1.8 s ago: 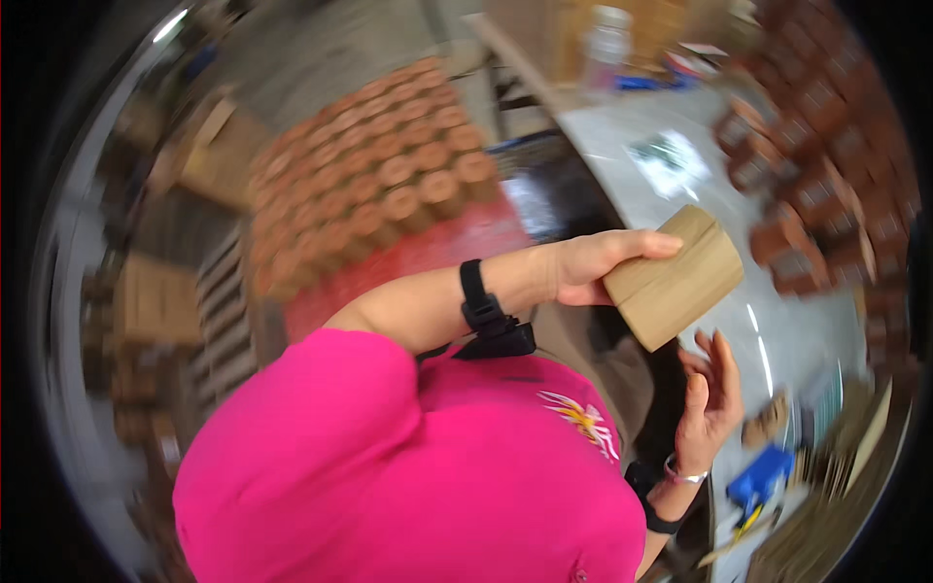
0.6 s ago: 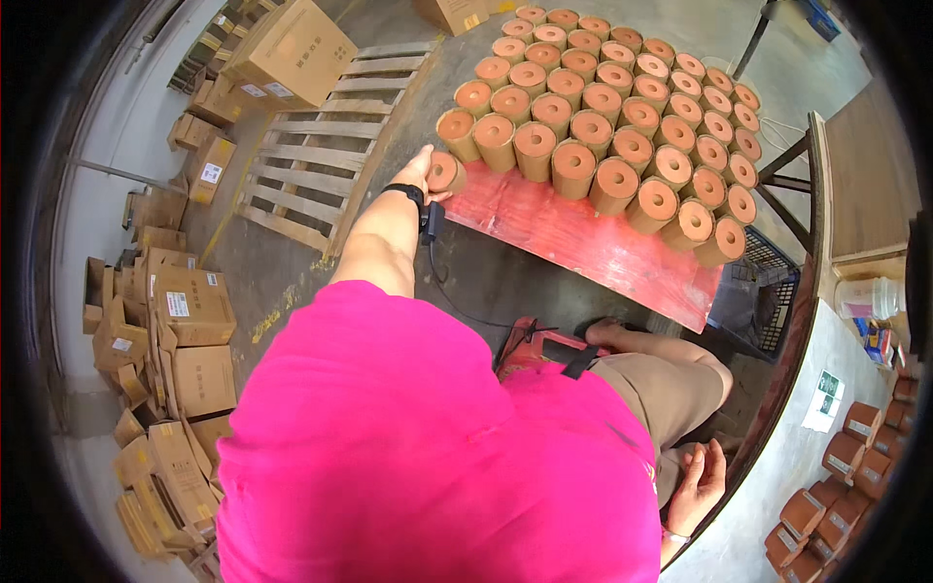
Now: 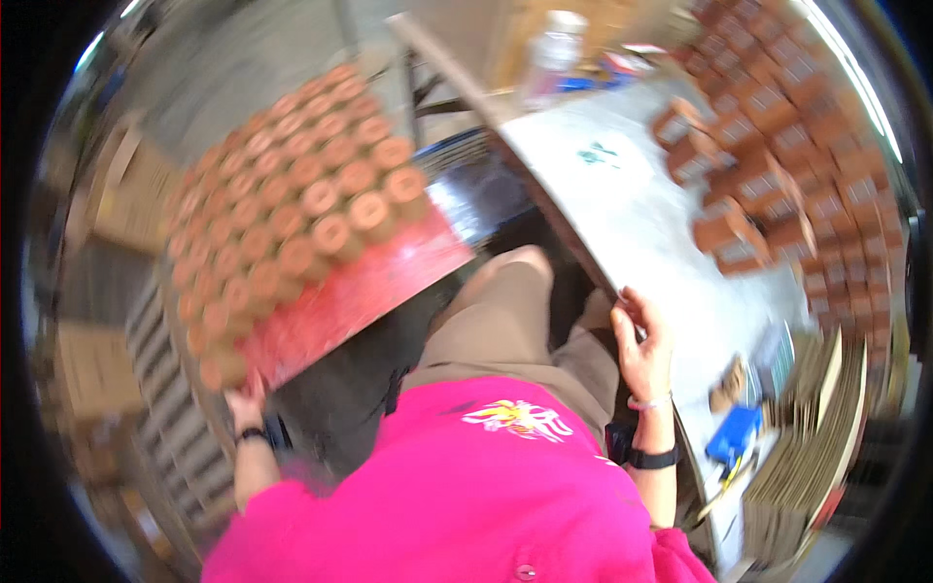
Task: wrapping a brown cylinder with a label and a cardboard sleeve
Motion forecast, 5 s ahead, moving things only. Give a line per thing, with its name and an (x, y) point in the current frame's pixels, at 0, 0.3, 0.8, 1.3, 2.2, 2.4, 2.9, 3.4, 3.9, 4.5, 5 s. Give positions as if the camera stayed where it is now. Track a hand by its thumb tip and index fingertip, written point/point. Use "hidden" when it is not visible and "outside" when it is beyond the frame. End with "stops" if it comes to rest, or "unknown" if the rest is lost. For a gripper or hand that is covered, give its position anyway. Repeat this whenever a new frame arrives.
brown cylinder with metal strips: (722, 229) (722, 229) (724, 228) (689, 320) (688, 310) (696, 285) (700, 300) (697, 311) (696, 307) (688, 327) (691, 330)
crumpled tan cloth: (727, 386) (727, 386) (717, 400) (721, 385) (694, 377) (745, 366) (716, 348) (756, 369) (736, 364) (718, 392) (725, 399)
left hand: (236, 371)/(238, 359) (419, 270)/(429, 271) (723, 262)/(715, 199) (671, 359)/(696, 291) (698, 318)/(696, 276) (699, 232)/(704, 266) (697, 247)/(714, 290) (703, 261)/(709, 292) (701, 263)/(706, 291) (689, 272)/(703, 309) (691, 273)/(706, 312)
right hand: (623, 318)/(634, 295) (713, 385)/(732, 380) (693, 411)/(713, 393) (709, 377)/(719, 370) (675, 386)/(692, 374) (740, 358)/(758, 348) (679, 353)/(698, 347) (764, 349)/(768, 347) (739, 344)/(751, 338) (737, 375)/(753, 381) (714, 368)/(714, 353)

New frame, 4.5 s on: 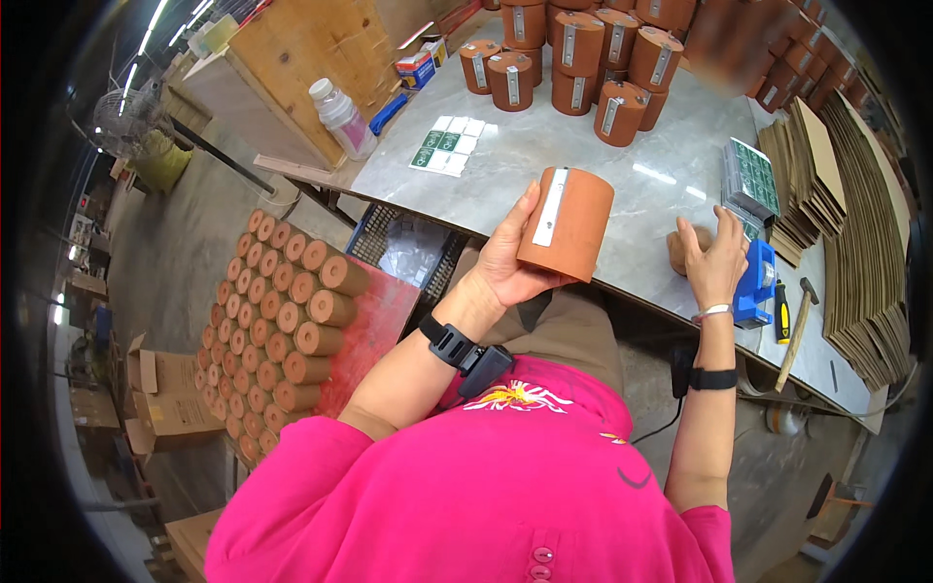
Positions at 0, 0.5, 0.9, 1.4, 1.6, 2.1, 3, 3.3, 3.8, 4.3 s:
brown cylinder with metal strips: (566, 223) (569, 224) (580, 219) (554, 206) (564, 205) (600, 193) (583, 169) stops
white sheet of green labels: (448, 144) (448, 144) (448, 144) (448, 144) (448, 144) (459, 145) (493, 178) (502, 188) (498, 186) (502, 161)
green label sticker: hidden hidden hidden hidden hidden hidden (505, 183) (518, 190) (516, 193) (536, 163)
left hand: (523, 181)/(581, 193) (523, 180)/(587, 193) (537, 182)/(584, 194) (514, 172)/(575, 184) (520, 163)/(565, 176) (451, 160)/(423, 153) (514, 192)/(529, 193) (520, 209)/(530, 210) (512, 213)/(522, 208) (481, 182)/(497, 178)
right hand: (693, 218)/(717, 208) (621, 236)/(620, 222) (563, 254)/(606, 203) (549, 252)/(591, 192) (551, 233)/(586, 185) (584, 226)/(623, 178) (535, 213)/(535, 191) (543, 212)/(542, 202) (539, 210)/(535, 202) (554, 169)/(553, 167)

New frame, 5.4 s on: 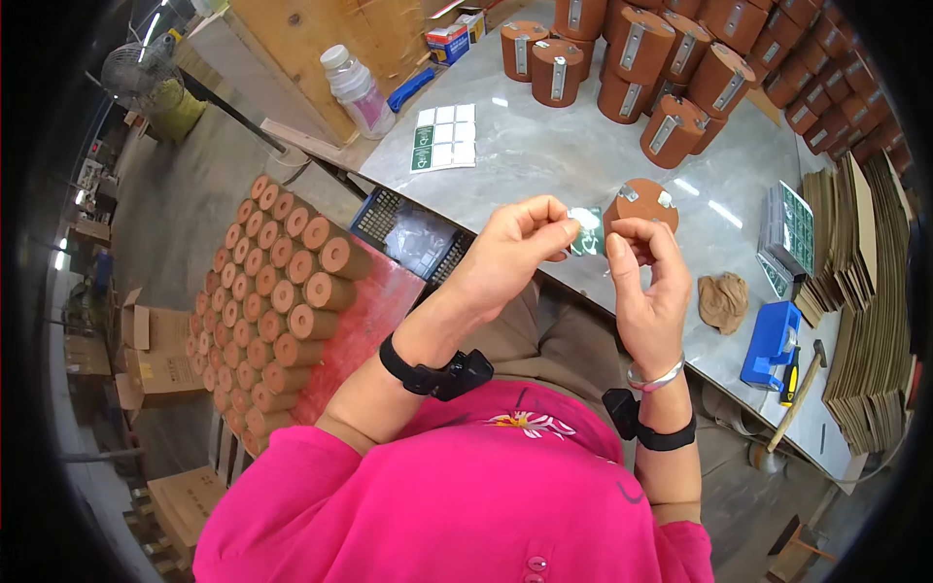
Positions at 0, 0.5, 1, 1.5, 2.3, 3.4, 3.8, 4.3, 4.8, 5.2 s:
brown cylinder with metal strips: (641, 211) (641, 217) (642, 256) (633, 262) (668, 298) (581, 273) (527, 205) (593, 220) (584, 219) (578, 209)
green label sticker: (585, 232) (694, 281) (658, 266) (644, 266) (644, 295) (575, 274) (554, 218) hidden hidden hidden
cardboard sleeve strip: hidden hidden hidden hidden (876, 219) (621, 224) (580, 234) (578, 261) (578, 262) (577, 228)
left hand: (576, 226)/(576, 236) (638, 251)/(619, 170) (635, 225)/(644, 218) (622, 224)/(645, 234) (640, 297)/(653, 286) (558, 281)/(600, 248) (544, 221)/(532, 162) (586, 254)/(581, 189) (583, 213)/(573, 184) (592, 202)/(588, 194)
right hand: (609, 246)/(620, 235) (706, 279)/(702, 288) (675, 257)/(670, 267) (660, 256)/(655, 268) (735, 294)/(756, 282) (611, 357)/(665, 292) (623, 316)/(606, 277) (617, 315)/(604, 277) (631, 305)/(624, 286) (607, 222)/(617, 214)

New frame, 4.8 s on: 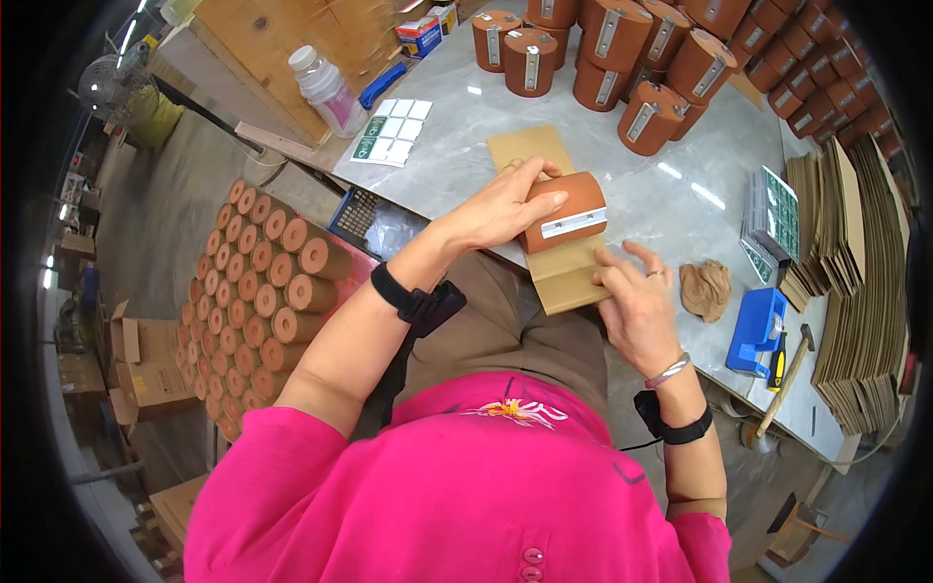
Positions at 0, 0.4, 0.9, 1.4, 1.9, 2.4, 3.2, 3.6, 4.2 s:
brown cylinder with metal strips: (563, 211) (560, 203) (572, 208) (573, 207) (558, 188) (593, 164) (590, 236) (590, 214) (590, 222)
cardboard sleeve strip: (557, 257) (556, 221) (558, 212) (562, 206) (546, 171) (585, 163) (583, 250) (577, 239) (576, 248)
left hand: (563, 205)/(552, 175) (571, 193)/(567, 185) (568, 211)/(552, 177) (562, 184)/(563, 183) (539, 156)/(533, 152) (577, 172)/(568, 178) (612, 257)/(590, 209) (587, 259)/(571, 187) (584, 267)/(569, 199)
right hand: (614, 296)/(606, 278) (587, 214)/(597, 205) (577, 193)/(588, 177) (587, 177)/(593, 170) (551, 228)/(563, 163) (570, 135)/(583, 151) (624, 212)/(603, 201) (567, 248)/(597, 191) (565, 255)/(595, 203)

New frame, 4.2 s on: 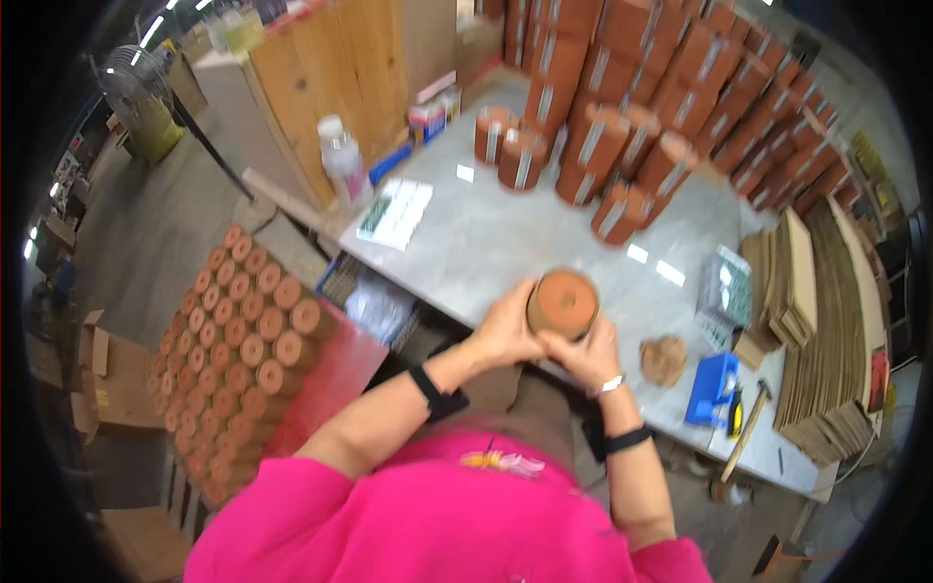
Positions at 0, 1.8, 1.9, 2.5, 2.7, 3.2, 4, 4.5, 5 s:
brown cylinder with metal strips: (563, 306) (569, 314) (570, 314) (572, 314) (571, 312) (570, 318) (583, 320) (590, 320) (593, 322)
cardboard sleeve strip: (551, 328) (569, 314) (570, 314) (572, 314) (571, 312) (570, 318) (583, 320) (574, 337) (575, 338)
left hand: (556, 344)/(545, 287) (544, 296)/(537, 298) (543, 299)/(536, 301) (544, 307)/(539, 306) (544, 305)/(539, 305) (542, 313)/(536, 312) (585, 320)/(569, 298) (577, 361)/(584, 289) (583, 361)/(588, 291)
right hand: (541, 334)/(567, 290) (588, 339)/(609, 320) (588, 339)/(609, 321) (602, 324)/(615, 328) (602, 317)/(616, 316) (595, 326)/(595, 301) (575, 353)/(616, 342) (577, 368)/(613, 312) (576, 363)/(620, 306)

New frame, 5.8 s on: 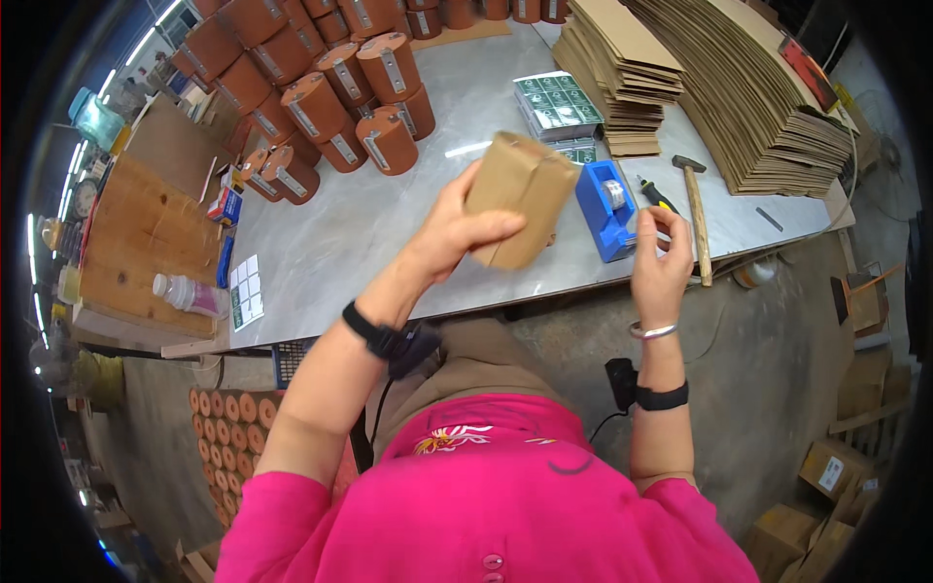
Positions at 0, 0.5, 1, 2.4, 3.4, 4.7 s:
brown cylinder with metal strips: (518, 200) (602, 183) (599, 182) (483, 277) (342, 478) (362, 575)
cardboard sleeve strip: (518, 200) (601, 183) (598, 182) (472, 285) (327, 473) (365, 573)
left hand: (523, 221)/(522, 167) (601, 192)/(599, 164) (600, 187)/(599, 163) (474, 300)/(502, 208) (329, 478)/(343, 458) (354, 536)/(359, 528)
right hand: (632, 217)/(642, 212) (621, 219)/(617, 233) (636, 254)/(629, 274) (492, 310)/(539, 197) (407, 319)/(392, 298) (469, 217)/(462, 192)

